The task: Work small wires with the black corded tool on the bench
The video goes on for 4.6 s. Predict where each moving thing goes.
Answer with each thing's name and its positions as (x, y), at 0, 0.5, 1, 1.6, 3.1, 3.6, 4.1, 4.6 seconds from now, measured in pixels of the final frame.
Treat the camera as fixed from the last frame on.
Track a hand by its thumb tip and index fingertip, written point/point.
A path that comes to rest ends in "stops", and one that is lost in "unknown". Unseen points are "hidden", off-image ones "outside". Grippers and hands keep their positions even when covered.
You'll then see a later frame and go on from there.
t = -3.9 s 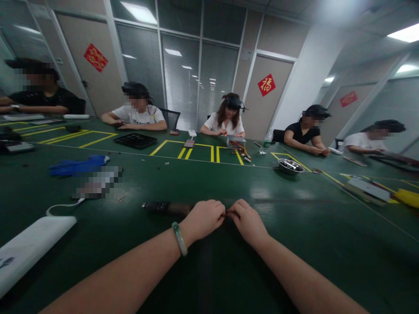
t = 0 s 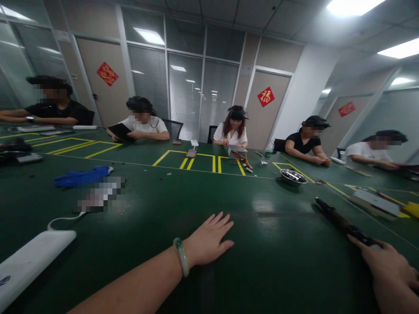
black corded electric screwdriver: (346, 226) (273, 212) (181, 228) (182, 229) (185, 229) stops
left hand: (234, 245)/(237, 223) (240, 250)/(245, 217) (236, 233)/(236, 204) (224, 232)/(226, 230) (226, 233)/(225, 231) (226, 233)/(226, 232) (226, 232)/(226, 233) (229, 233)/(227, 231)
right hand: (352, 234)/(374, 236) (288, 223)/(291, 213) (212, 225)/(204, 215) (264, 240)/(256, 235) (237, 229)/(234, 229) (234, 230)/(233, 230) (233, 229)/(227, 229) (235, 227)/(231, 229)

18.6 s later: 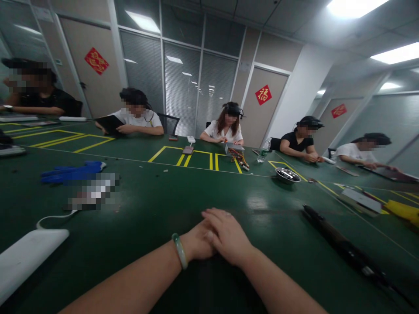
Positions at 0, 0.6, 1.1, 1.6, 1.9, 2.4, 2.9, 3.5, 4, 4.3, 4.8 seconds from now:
black corded electric screwdriver: (337, 242) (332, 231) (277, 213) (183, 219) (184, 221) (189, 222) stops
right hand: (211, 228)/(207, 211) (343, 229)/(348, 236) (280, 208)/(281, 213) (205, 213)/(201, 200) (236, 233)/(237, 226) (258, 218)/(255, 218) (243, 225)/(241, 224) (239, 231)/(238, 230) (239, 234)/(240, 232) (238, 232)/(239, 231) (237, 230)/(235, 228)

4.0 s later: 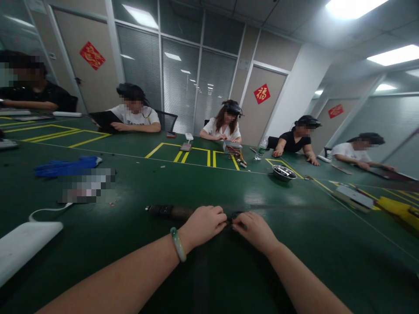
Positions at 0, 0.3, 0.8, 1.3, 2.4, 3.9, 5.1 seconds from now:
black corded electric screwdriver: (187, 214) (187, 214) (186, 213) (186, 213) (187, 215) (323, 222) (321, 220)
left hand: (226, 225)/(225, 222) (226, 225)/(225, 223) (226, 226)/(224, 223) (225, 225)/(224, 224) (225, 225)/(226, 222) (226, 231)/(226, 211) (225, 236)/(230, 215)
right hand: (236, 227)/(236, 226) (235, 225)/(235, 224) (233, 223)/(231, 222) (234, 224)/(233, 224) (232, 224)/(228, 221) (328, 232)/(327, 229) (341, 226)/(352, 231)

